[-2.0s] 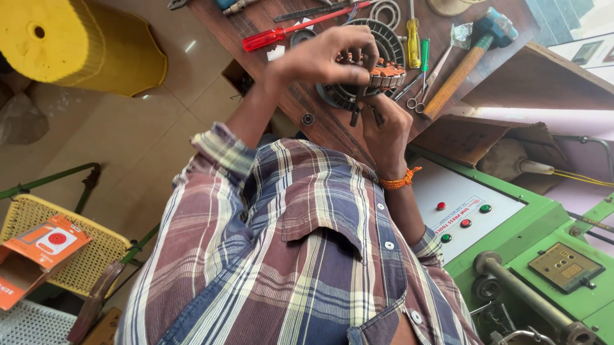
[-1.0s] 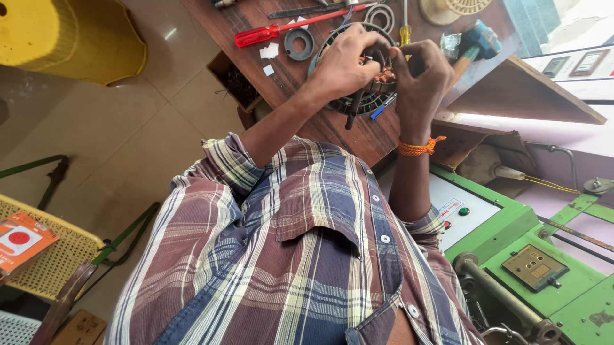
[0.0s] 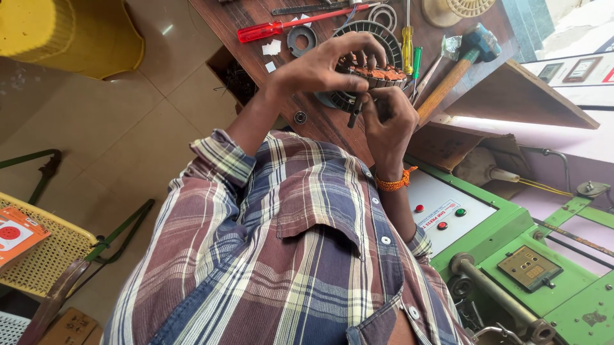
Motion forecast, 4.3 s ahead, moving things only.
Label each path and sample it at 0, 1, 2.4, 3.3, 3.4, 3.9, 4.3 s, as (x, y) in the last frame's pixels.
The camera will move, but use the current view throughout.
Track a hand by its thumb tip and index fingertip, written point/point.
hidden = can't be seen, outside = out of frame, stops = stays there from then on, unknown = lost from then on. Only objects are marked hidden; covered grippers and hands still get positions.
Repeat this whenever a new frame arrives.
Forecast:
left hand: (366, 90)/(379, 62) (369, 92)/(374, 73) (365, 96)/(366, 62) (368, 89)/(366, 64) (368, 88)/(365, 63) (373, 86)/(361, 62) (370, 58)/(368, 56)
right hand: (364, 95)/(371, 97) (406, 83)/(412, 83) (362, 106)/(365, 103) (383, 58)/(390, 56) (382, 57)/(388, 53) (379, 40)/(394, 39) (383, 48)/(398, 50)

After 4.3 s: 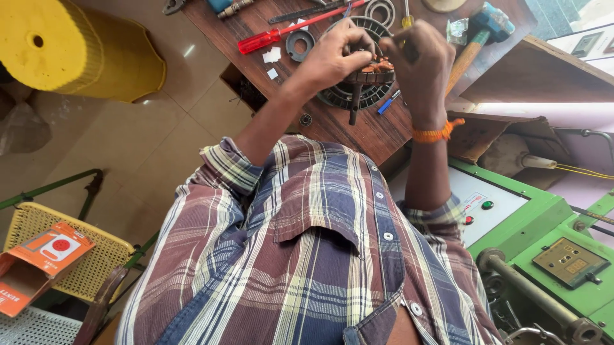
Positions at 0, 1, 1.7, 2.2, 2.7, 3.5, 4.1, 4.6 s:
left hand: (371, 54)/(370, 52) (373, 90)/(375, 65) (385, 59)/(379, 45) (362, 62)/(365, 63) (371, 97)/(364, 60) (374, 88)/(362, 62) (374, 56)/(375, 51) (354, 62)/(360, 65)
right hand: (382, 42)/(398, 42) (406, 101)/(400, 98) (386, 45)/(395, 44) (369, 87)/(378, 83) (373, 110)/(374, 109) (383, 44)/(391, 41) (386, 45)/(394, 43) (363, 86)/(370, 83)

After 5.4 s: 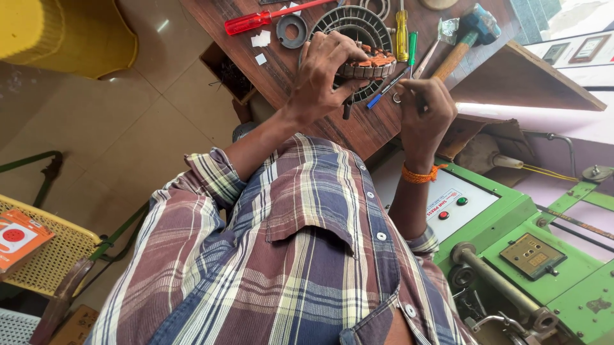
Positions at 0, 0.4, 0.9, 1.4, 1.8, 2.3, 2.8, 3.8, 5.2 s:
left hand: (369, 82)/(365, 57) (367, 79)/(366, 55) (373, 50)/(372, 39) (351, 52)/(358, 54) (364, 82)/(364, 50) (364, 76)/(362, 53) (364, 78)/(359, 57) (359, 78)/(354, 55) (364, 53)/(348, 42)
right hand: (398, 86)/(402, 84) (382, 35)/(388, 36) (380, 32)/(390, 34) (350, 86)/(355, 84) (371, 94)/(374, 92) (381, 44)/(388, 38) (384, 58)/(391, 51) (374, 45)/(372, 41) (367, 36)/(377, 28)

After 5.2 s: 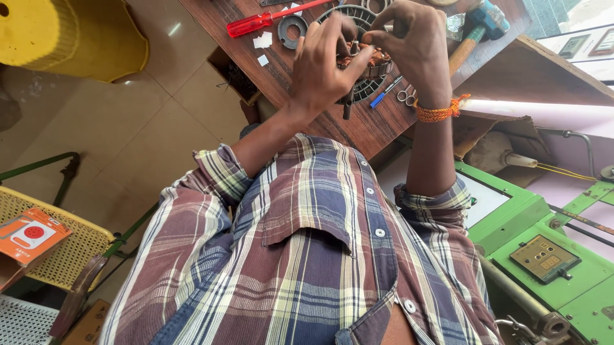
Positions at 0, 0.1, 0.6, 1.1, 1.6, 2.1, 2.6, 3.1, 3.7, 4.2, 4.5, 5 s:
copper-wound fan stator with shaft: (363, 68) (364, 65) (342, 62) (360, 59) (361, 65) (361, 65) (361, 65) (361, 65) (345, 54) (341, 54) (348, 49) (353, 50)
left hand: (366, 52)/(350, 41) (367, 47)/(355, 21) (347, 48)/(351, 51) (354, 51)/(361, 52) (367, 110)/(369, 86) unknown
right hand: (370, 35)/(380, 27) (368, 39)/(377, 26) (361, 50)/(366, 44) (347, 82)/(352, 81) (351, 99)/(352, 91) (341, 82)/(338, 82) (341, 83)/(337, 82) (338, 82)/(333, 78) (349, 85)/(348, 78) (350, 82)/(351, 76) (349, 79)/(350, 74) (369, 85)/(369, 79)

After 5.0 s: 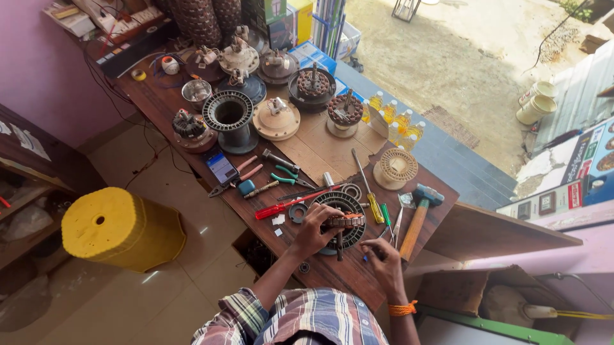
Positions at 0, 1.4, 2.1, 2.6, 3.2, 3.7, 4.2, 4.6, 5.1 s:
copper-wound fan stator with shaft: (342, 221) (347, 225) (349, 226) (352, 227) (351, 226) (354, 227) stops
left hand: (343, 228)/(342, 213) (351, 234)/(347, 217) (342, 218)/(345, 221) (356, 238)/(349, 214) (357, 231)/(350, 212) (352, 218)/(356, 219) (350, 232)/(350, 221) (362, 239)/(349, 220) (362, 239)/(350, 219)
right hand: (362, 247)/(361, 242) (353, 197)/(354, 193) (343, 237)/(346, 235) (371, 254)/(366, 253) (360, 211)/(363, 208) (356, 223)/(361, 221) (351, 246)/(354, 246) (374, 238)/(379, 238) (359, 214)/(366, 213)

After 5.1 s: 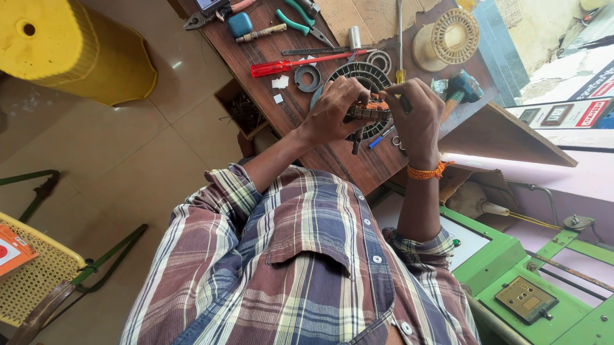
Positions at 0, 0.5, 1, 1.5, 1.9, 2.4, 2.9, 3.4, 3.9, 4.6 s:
left hand: (373, 122)/(367, 96) (384, 103)/(364, 96) (363, 105)/(370, 102) (368, 130)/(363, 108) (368, 128)/(368, 110) (381, 100)/(374, 92) (370, 107)/(369, 101) (354, 108)/(361, 110) (365, 131)/(367, 105) (365, 123)/(366, 102)
right hand: (382, 94)/(391, 94) (382, 79)/(389, 80) (359, 120)/(368, 119) (367, 145)/(367, 143) (386, 119)/(387, 117) (382, 89)/(389, 86) (381, 92)/(392, 92) (361, 127)/(368, 124) (370, 142)/(371, 139) (377, 90)/(381, 87)

